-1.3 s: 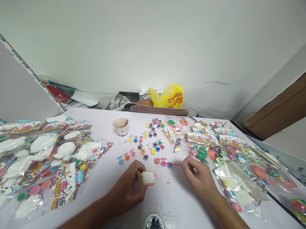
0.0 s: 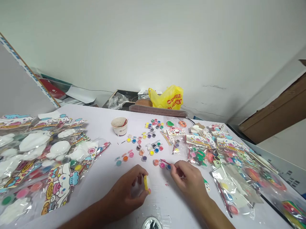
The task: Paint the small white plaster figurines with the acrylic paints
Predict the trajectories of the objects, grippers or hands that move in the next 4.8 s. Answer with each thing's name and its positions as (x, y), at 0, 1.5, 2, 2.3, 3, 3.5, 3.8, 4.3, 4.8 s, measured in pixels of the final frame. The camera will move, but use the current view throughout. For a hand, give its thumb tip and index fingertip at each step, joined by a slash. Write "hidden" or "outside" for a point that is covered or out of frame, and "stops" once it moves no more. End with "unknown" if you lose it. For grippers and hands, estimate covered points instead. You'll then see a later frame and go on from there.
thin red paintbrush: (170, 165) (173, 166) (176, 166) (166, 176) (162, 181) (162, 181) (162, 181) (163, 176) (163, 178)
right hand: (173, 166)/(176, 175) (178, 168)/(180, 175) (185, 168)/(186, 175) (176, 174)/(176, 182) (170, 178)/(172, 186) (170, 179)/(172, 186) (170, 178)/(172, 185) stops

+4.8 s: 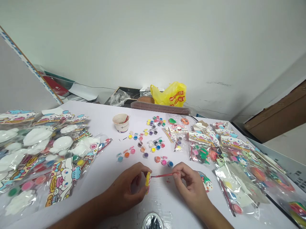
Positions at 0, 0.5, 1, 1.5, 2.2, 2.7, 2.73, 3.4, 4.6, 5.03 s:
left hand: (145, 187)/(150, 179) (145, 187)/(151, 178) (144, 188)/(151, 177) (145, 187)/(151, 176) (144, 188)/(151, 175) (145, 188)/(151, 175) (145, 188)/(151, 176) (147, 181)/(150, 169) (150, 183)/(152, 175) (149, 184)/(152, 175)

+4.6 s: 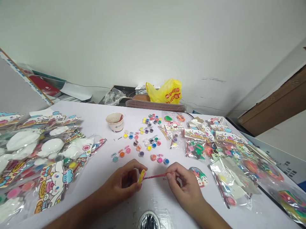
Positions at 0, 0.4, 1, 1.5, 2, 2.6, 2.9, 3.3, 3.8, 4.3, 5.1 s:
thin red paintbrush: (157, 176) (160, 172) (159, 172) (161, 170) (159, 172) (157, 180) (157, 179) (157, 178) (157, 179) (160, 174) (161, 169)
right hand: (167, 173)/(169, 181) (168, 172)/(169, 179) (168, 171)/(170, 179) (169, 169)/(171, 177) (169, 170)/(171, 178) (168, 176)/(170, 185) (168, 175)/(170, 183) (168, 175)/(170, 183) (168, 175)/(170, 184) (171, 171)/(173, 180) (171, 166)/(172, 176)

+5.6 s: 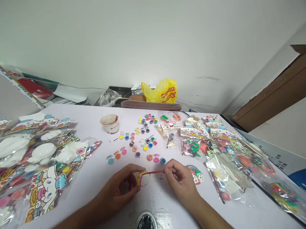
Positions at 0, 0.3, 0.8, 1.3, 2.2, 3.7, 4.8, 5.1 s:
thin red paintbrush: (156, 172) (156, 172) (160, 167) (160, 159) (161, 169) (156, 174) stops
left hand: (139, 185)/(144, 172) (139, 187)/(143, 173) (139, 182)/(142, 169) (138, 180)/(141, 168) (137, 189)/(142, 177) stops
right hand: (165, 169)/(168, 178) (164, 170)/(167, 179) (170, 163)/(172, 174) (167, 157)/(165, 166) (170, 164)/(171, 175) (166, 170)/(168, 180) (163, 172)/(166, 181) (163, 172)/(166, 181)

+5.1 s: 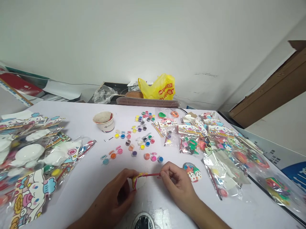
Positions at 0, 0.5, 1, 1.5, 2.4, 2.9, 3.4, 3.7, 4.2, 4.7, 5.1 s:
small plaster figurine with yellow and pink edges: (139, 182) (137, 181) (137, 178) (134, 173) (138, 181) stops
thin red paintbrush: (151, 175) (155, 174) (155, 173) (156, 171) (150, 175) stops
left hand: (134, 189)/(138, 178) (133, 188)/(136, 175) (131, 183)/(133, 172) (131, 177)/(132, 168) (131, 189)/(136, 174) stops
right hand: (161, 171)/(163, 181) (162, 173)/(164, 179) (164, 169)/(166, 177) (166, 166)/(170, 178) (159, 174)/(160, 179) (160, 174)/(160, 179) (159, 173)/(159, 178) (160, 174)/(160, 179) (160, 172)/(161, 180) stops

